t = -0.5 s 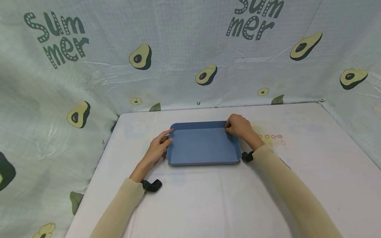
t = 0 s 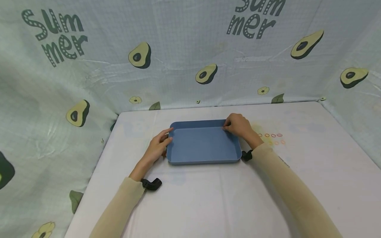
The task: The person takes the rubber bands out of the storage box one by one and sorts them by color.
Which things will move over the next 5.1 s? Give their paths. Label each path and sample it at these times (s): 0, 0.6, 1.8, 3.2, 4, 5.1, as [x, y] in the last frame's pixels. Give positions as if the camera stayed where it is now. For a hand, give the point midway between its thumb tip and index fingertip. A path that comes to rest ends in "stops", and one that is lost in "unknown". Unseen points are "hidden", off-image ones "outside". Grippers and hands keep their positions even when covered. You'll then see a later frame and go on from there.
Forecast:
small orange rubber band: hidden [225, 128] [258, 125] [292, 144] stops
right hand: [221, 128] [222, 128] [256, 126] [291, 143] stops

